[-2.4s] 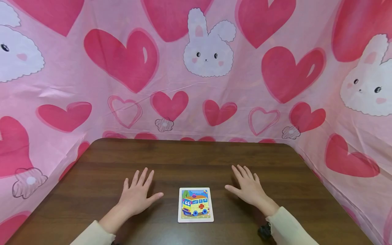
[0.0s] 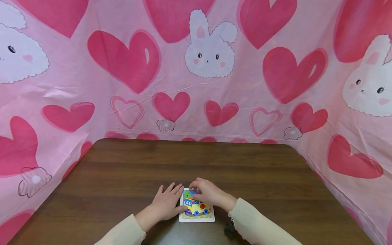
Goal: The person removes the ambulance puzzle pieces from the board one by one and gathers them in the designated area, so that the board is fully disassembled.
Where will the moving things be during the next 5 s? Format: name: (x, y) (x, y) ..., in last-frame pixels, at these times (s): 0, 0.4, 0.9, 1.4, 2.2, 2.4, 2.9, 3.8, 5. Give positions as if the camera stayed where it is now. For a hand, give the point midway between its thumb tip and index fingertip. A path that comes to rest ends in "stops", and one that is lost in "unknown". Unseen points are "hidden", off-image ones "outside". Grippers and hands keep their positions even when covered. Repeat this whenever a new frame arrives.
green corner puzzle piece with tree: (187, 194) (187, 194) (187, 194) (187, 194) (188, 194) (188, 194) (188, 194) (196, 186) (223, 178)
right hand: (189, 197) (188, 198) (188, 198) (187, 197) (188, 193) (187, 193) (188, 194) (198, 184) (226, 175)

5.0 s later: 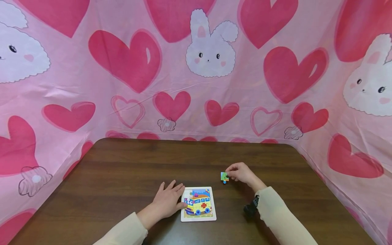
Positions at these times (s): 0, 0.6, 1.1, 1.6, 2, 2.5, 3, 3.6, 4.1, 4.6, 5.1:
right hand: (227, 175) (228, 177) (229, 177) (222, 174) (207, 179) (195, 191) (193, 198) (193, 199) (195, 194) (197, 192) (199, 192)

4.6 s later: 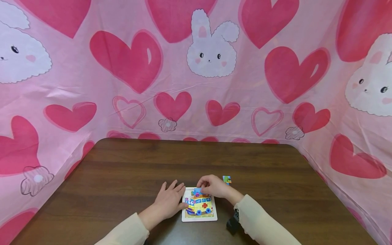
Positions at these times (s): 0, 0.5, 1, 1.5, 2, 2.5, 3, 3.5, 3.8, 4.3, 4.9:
blue edge puzzle piece with red siren: (197, 191) (197, 191) (198, 191) (198, 192) (198, 193) (198, 193) (208, 183) (224, 174) (231, 174) (238, 178) (239, 179)
left hand: (187, 200) (191, 205) (195, 217) (194, 218) (194, 218) (194, 218) stops
right hand: (198, 192) (200, 192) (200, 192) (200, 192) (200, 193) (201, 193) (210, 183) (227, 174) (234, 174) (241, 177) (241, 178)

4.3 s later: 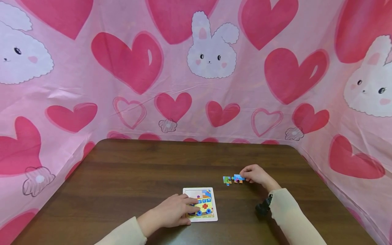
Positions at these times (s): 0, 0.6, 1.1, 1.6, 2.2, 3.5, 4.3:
right hand: (241, 177) (242, 178) (242, 178) (229, 171) (212, 183) (205, 200) (205, 195)

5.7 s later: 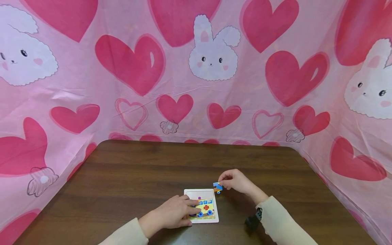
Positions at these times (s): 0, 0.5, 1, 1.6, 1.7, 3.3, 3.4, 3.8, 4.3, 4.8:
blue and orange corner puzzle piece: (217, 187) (235, 177) (248, 177) (252, 181) stops
left hand: (197, 222) (196, 223) (195, 217) (187, 209) stops
right hand: (219, 185) (237, 175) (251, 175) (255, 180) (255, 181) (231, 173) (226, 175) (208, 186) (195, 200) (194, 207)

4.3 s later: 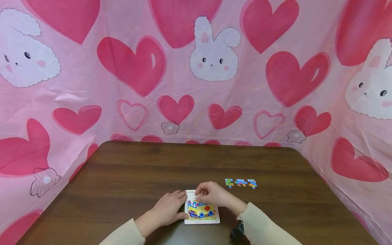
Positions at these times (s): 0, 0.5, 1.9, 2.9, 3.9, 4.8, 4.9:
puzzle piece with cartoon windshield eyes: (193, 205) (193, 205) (193, 204) (202, 197) (233, 191) stops
right hand: (196, 201) (195, 207) (195, 204) (205, 196) (236, 190) stops

